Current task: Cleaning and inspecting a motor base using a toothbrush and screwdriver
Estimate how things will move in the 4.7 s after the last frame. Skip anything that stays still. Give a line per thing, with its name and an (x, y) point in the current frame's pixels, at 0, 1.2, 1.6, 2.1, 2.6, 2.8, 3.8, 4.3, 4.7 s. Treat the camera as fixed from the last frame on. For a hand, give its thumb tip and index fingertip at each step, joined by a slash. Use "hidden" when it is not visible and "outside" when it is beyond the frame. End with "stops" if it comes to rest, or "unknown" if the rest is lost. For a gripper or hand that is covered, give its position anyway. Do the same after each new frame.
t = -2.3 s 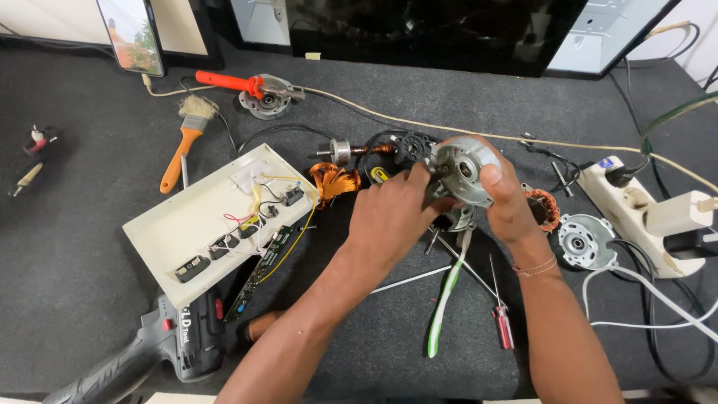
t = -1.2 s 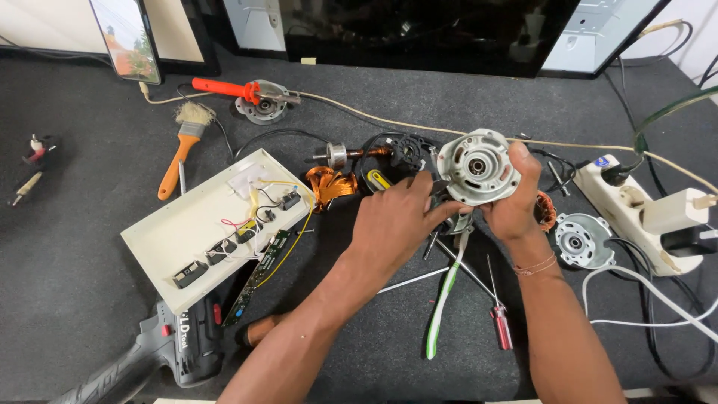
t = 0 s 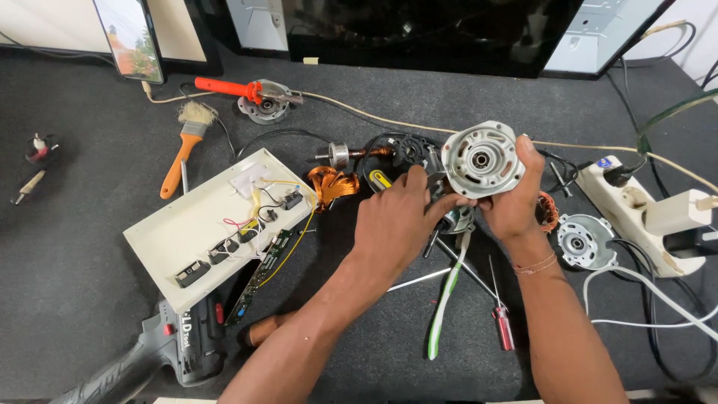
silver motor base with side pin: (482, 160) (471, 167) (472, 169) (475, 163) (467, 168) (457, 172) (448, 175) stops
left hand: (464, 199)/(419, 201) (454, 204)/(423, 203) (462, 208)/(424, 202) (456, 200)/(415, 199) (458, 203)/(417, 194) (455, 209)/(406, 185) (421, 203)/(404, 191) (440, 204)/(406, 186) (424, 201)/(406, 190)
right hand: (531, 136)/(471, 159) (514, 148)/(465, 190) (512, 149)/(468, 190) (519, 141)/(461, 177) (492, 161)/(440, 147) (475, 169)/(435, 147) (458, 175)/(426, 153) (454, 180)/(426, 155) (452, 175)/(422, 154)

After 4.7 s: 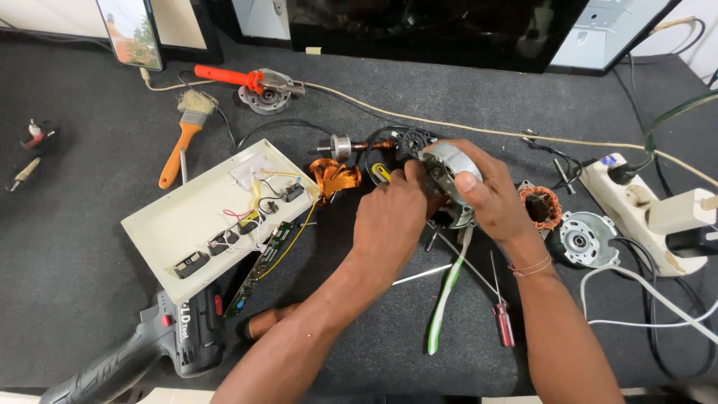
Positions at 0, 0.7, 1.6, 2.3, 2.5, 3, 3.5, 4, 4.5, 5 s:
right hand: (457, 170)/(427, 148) (454, 164)/(430, 148) (458, 165)/(431, 149) (460, 165)/(434, 153) (463, 165)/(434, 153) (459, 165)/(432, 152) (442, 173)/(427, 146) (440, 174)/(428, 142) (457, 166)/(432, 143) (459, 168)/(432, 148)

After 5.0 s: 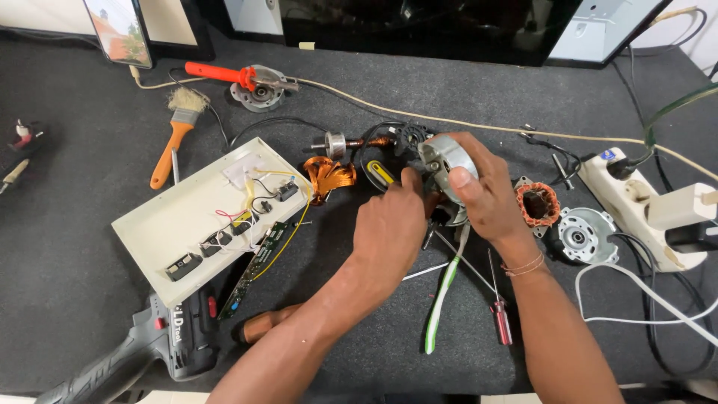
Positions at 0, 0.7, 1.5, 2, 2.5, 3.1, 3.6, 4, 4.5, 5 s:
silver motor base with side pin: (448, 165) (444, 169) (449, 169) (453, 166) (482, 149) (458, 179) (454, 178) (456, 171) (482, 143) (489, 147)
blade with yellow taped handle: hidden hidden hidden hidden (417, 161) (408, 159) (396, 145) (399, 149) (390, 187) (360, 248)
left hand: (437, 199)/(410, 192) (419, 201)/(408, 182) (435, 200)/(419, 183) (442, 204)/(427, 201) (441, 169)/(426, 178) (439, 162)/(400, 138) (412, 147)/(388, 128) (431, 152)/(412, 153) (397, 200)/(383, 192) (485, 315)/(439, 297)
right hand: (455, 166)/(428, 145) (447, 166)/(420, 139) (464, 166)/(429, 144) (468, 159)/(429, 136) (529, 130)/(452, 119) (470, 222)/(450, 136) (460, 216)/(450, 130) (473, 198)/(450, 130) (534, 122)/(460, 123) (540, 132)/(453, 120)

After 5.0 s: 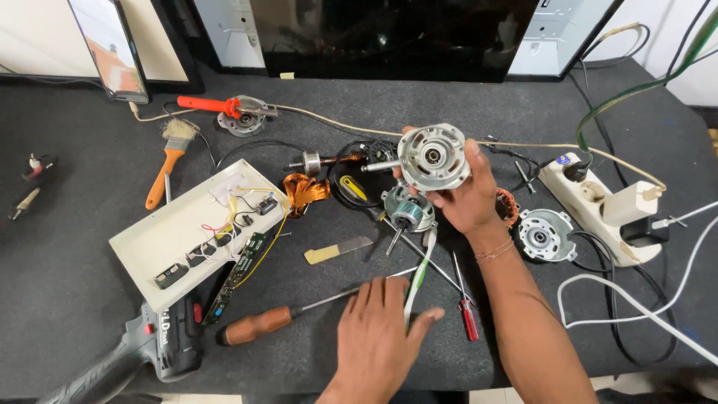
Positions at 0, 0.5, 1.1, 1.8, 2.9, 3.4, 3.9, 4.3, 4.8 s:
silver motor base with side pin: (433, 157) (431, 165) (427, 167) (420, 173) (421, 181) (422, 177) (422, 171) (419, 166) (416, 164)
green and white toothbrush: (418, 277) (396, 280) (392, 208) (390, 222) (417, 248) (392, 221) (395, 221) (372, 209) (398, 223)
left hand: (442, 310)/(404, 296) (374, 312)/(368, 304) (376, 246)/(378, 244) (369, 272)/(375, 262) (402, 282)/(404, 286) (376, 252)/(382, 255) (374, 244)/(373, 243) (362, 241)/(366, 240) (390, 254)/(395, 261)
right hand: (469, 142)/(404, 135) (462, 158)/(404, 137) (454, 158)/(400, 145) (430, 173)/(398, 152) (446, 182)/(398, 159) (458, 147)/(403, 173) (459, 143)/(398, 169) (458, 140)/(405, 163) (444, 148)/(402, 160)

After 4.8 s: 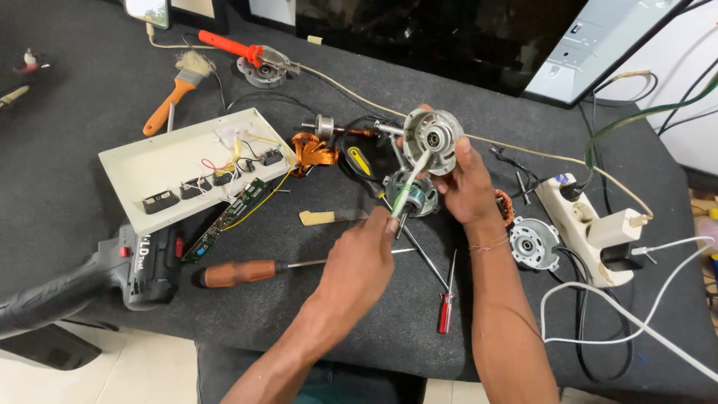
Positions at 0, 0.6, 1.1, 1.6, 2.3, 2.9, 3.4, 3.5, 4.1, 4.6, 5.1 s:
silver motor base with side pin: (433, 141) (429, 138) (398, 147) (393, 148) (379, 151) (384, 144) (410, 146) (410, 144) (399, 162) (402, 162) (405, 161)
green and white toothbrush: (404, 195) (355, 215) (361, 209) (368, 201) stops
left hand: (389, 225)/(390, 235) (344, 234)/(336, 239) (408, 171)/(381, 140) (395, 165)/(386, 157) (391, 167)/(364, 151) (376, 164)/(368, 157) (387, 193)/(400, 133) (381, 162)/(377, 124) (379, 155)/(383, 151) (383, 155)/(388, 154) (387, 156)/(387, 151)
right hand: (465, 130)/(420, 136) (437, 166)/(439, 101) (384, 166)/(406, 112) (388, 161)/(394, 119) (387, 165)/(382, 125) (384, 183)/(402, 100) (411, 189)/(427, 105) (411, 186)/(428, 105) (374, 181)/(389, 118) (380, 162)/(393, 133) (381, 160)/(393, 130)

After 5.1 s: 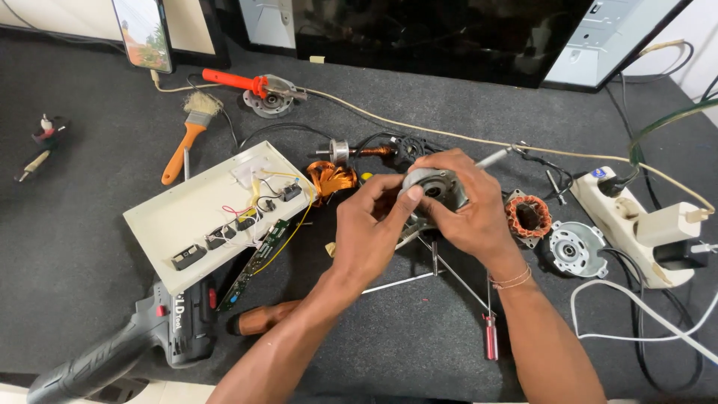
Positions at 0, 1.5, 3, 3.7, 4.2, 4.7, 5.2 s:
silver motor base with side pin: (433, 192) (505, 161) (466, 182) (465, 182) (475, 176) stops
small red-handled screwdriver: (490, 324) (490, 324) (460, 194) (458, 201) (425, 271) (425, 323) (425, 323)
long wooden-handled screwdriver: (269, 318) (269, 318) (269, 318) (269, 318) (269, 318) (250, 348) (361, 298)
left hand: (414, 190)/(412, 180) (458, 243)/(455, 239) (474, 183)/(454, 189) (464, 186)/(441, 198) (434, 283)/(416, 255) (339, 302)/(332, 300) (323, 273)/(362, 315)
right hand: (408, 193)/(418, 162) (536, 140)/(512, 123) (500, 152)/(465, 145) (493, 152)/(459, 146) (510, 149)/(472, 146) (507, 149)/(477, 147) (510, 147)/(471, 148)

